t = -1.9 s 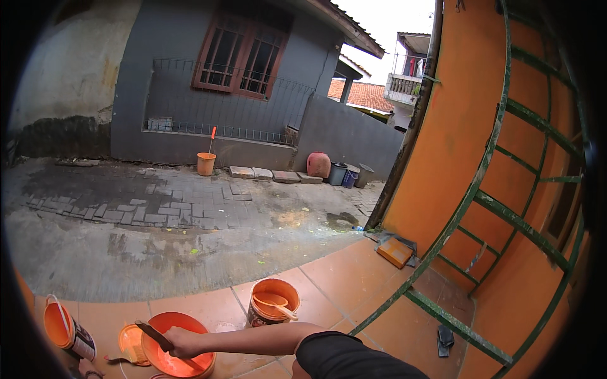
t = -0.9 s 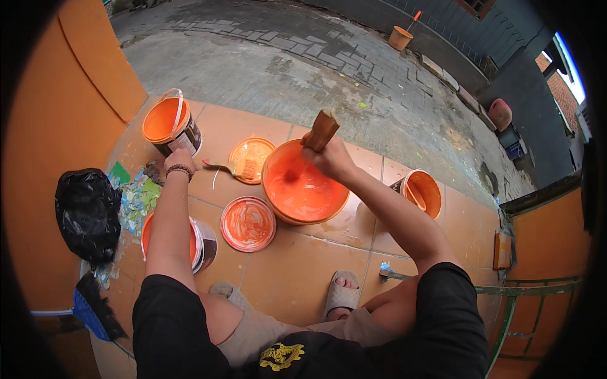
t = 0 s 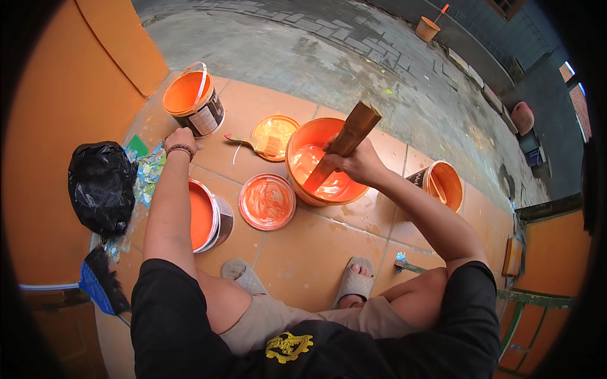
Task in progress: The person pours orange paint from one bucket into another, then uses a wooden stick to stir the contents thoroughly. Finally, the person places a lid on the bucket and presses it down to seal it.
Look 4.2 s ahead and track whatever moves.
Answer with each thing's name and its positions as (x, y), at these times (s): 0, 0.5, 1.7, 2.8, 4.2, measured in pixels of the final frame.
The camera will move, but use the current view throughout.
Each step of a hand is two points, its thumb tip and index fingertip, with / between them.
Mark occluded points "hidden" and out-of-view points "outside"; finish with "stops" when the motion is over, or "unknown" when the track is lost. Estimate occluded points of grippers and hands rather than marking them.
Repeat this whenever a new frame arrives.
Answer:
wooden stirring stick: (338, 152) (336, 158) (335, 153) (449, 116) hidden
right hand: (333, 156)/(329, 147) (330, 164)/(327, 155) (330, 159)/(326, 150) (457, 111)/(456, 91) unknown

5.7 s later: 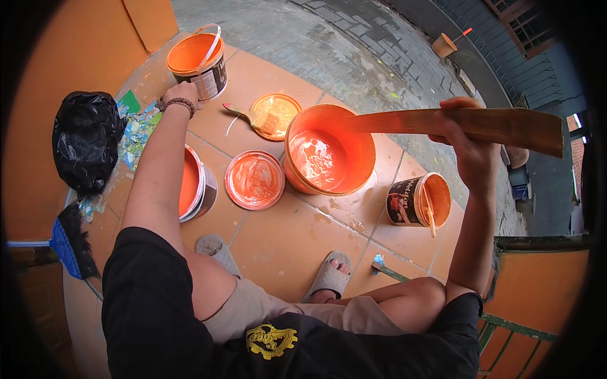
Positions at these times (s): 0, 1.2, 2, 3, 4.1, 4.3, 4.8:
wooden stirring stick: (444, 122) (398, 129) (392, 146) (420, 121) (409, 119) (407, 118) (445, 117)
left hand: (197, 107)/(188, 96) (195, 109)/(185, 98) (195, 107)/(185, 96) (192, 107)/(182, 97) (166, 115)/(156, 108) (165, 116)/(155, 109) (163, 117)/(153, 104)
right hand: (443, 117)/(443, 104) (380, 131)/(381, 124) (380, 150)/(377, 144) (418, 115)/(419, 107) (407, 115)/(409, 107) (406, 115)/(407, 106) (454, 109)/(454, 102)

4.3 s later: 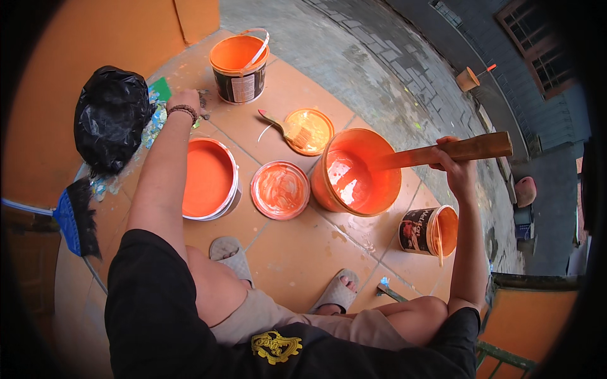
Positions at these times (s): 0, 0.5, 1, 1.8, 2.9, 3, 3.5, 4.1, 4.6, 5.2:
wooden stirring stick: (436, 153) (469, 157) (459, 170) (338, 239) (326, 244) (327, 249) (335, 260) (334, 248) (326, 236) (315, 211)
white bucket lid with paint-smeared underside: (280, 189) (280, 189) (280, 189) (280, 189) (280, 189) (280, 189) (282, 200) (285, 203) (276, 151) (214, 163)
left hand: (200, 111)/(190, 102) (199, 112)/(189, 96) (213, 106)/(202, 96) (255, 96)/(243, 96) (275, 168)/(272, 169) (277, 170)/(274, 170) (282, 178)/(279, 179) (287, 181)/(280, 185) (279, 141)/(274, 143) (195, 211)/(197, 204)
right hand: (436, 150)/(437, 142) (478, 150)/(478, 144) (496, 168)/(493, 161) (365, 250)/(366, 247) (348, 270)/(345, 269) (350, 274)/(348, 272) (359, 279)/(358, 276) (357, 266)/(358, 264) (356, 264)/(353, 262) (334, 232)/(328, 229)

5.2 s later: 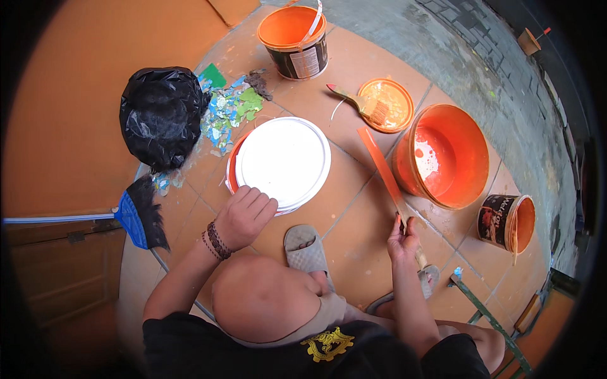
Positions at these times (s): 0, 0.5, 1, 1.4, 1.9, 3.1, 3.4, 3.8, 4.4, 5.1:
wooden stirring stick: (396, 196) (392, 181) (389, 151) (391, 145) (386, 141) (386, 147) stops
white bucket lid with paint-smeared underside: (284, 164) (274, 169) (275, 168) (272, 168) (268, 169) (252, 167) (256, 169) (256, 167) (263, 172) (266, 170)
left hand: (266, 211)/(268, 204) (266, 218)/(268, 214) (261, 220)/(265, 215) (259, 218)/(263, 212) (258, 216)/(255, 209) (275, 173)/(253, 143) (274, 172)/(253, 144) (265, 171)/(248, 143) (265, 169)/(246, 144) (261, 169)/(245, 143)
right hand: (414, 219)/(407, 214) (403, 205)/(398, 200) (393, 170)/(390, 167) (392, 171)/(389, 166) (386, 162)/(380, 160) (254, 108)/(264, 78) (255, 106)/(268, 80) (264, 146)/(270, 106) unknown

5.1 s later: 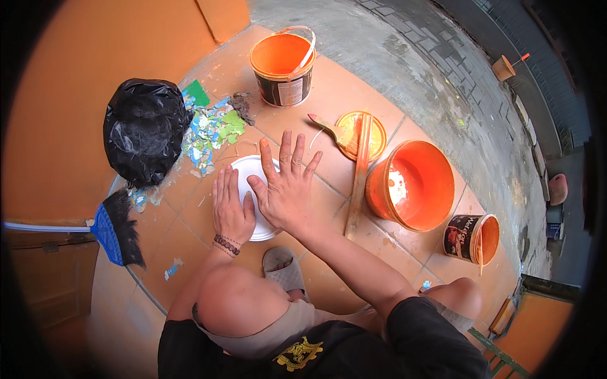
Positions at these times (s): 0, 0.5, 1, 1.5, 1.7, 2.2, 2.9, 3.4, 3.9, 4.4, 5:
left hand: (248, 194)/(233, 168) (256, 191)/(240, 164) (266, 175)/(243, 148) (253, 174)/(242, 153) (248, 181)/(237, 160) (200, 231)/(194, 220) (284, 197)/(264, 162) (279, 195)/(256, 165) (241, 184)/(242, 151) (199, 170)/(244, 131) (189, 161)/(230, 122)
right hand: (250, 178)/(264, 141) (266, 186)/(281, 154) (315, 203)/(328, 180) (272, 165)/(286, 138) (275, 149)/(299, 114) (273, 158)/(291, 127) (346, 171)/(325, 171) (321, 172)/(310, 160) (323, 174)/(299, 159) (268, 247)/(262, 198) (277, 245)/(273, 169)

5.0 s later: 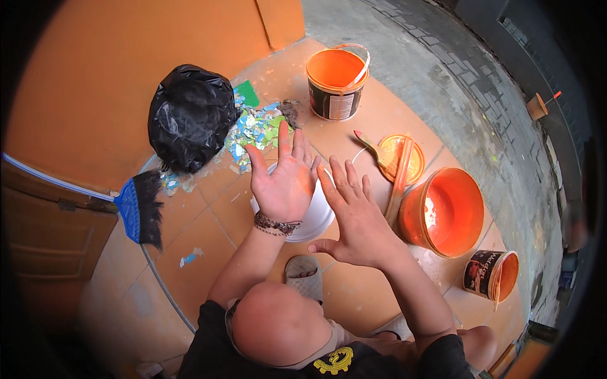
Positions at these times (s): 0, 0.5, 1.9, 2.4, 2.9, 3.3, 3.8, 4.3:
white bucket lid with paint-smeared underside: (296, 204) (296, 204) (296, 204) (296, 204) (296, 204) (294, 200) (298, 209) (306, 213)
left hand: (242, 147)/(285, 121) (244, 151)/(300, 123) (261, 145)/(281, 172) (334, 193)/(326, 141) (269, 162)/(278, 170) (318, 208)/(282, 178) (334, 221)/(288, 190) (348, 217)/(295, 197)
right hand: (311, 247)/(322, 171) (336, 201)/(308, 169) (352, 220)/(317, 181) (333, 180)/(338, 157) (333, 148)/(341, 146) (325, 161)/(329, 174) (311, 155)/(320, 176) (316, 159)/(325, 177)

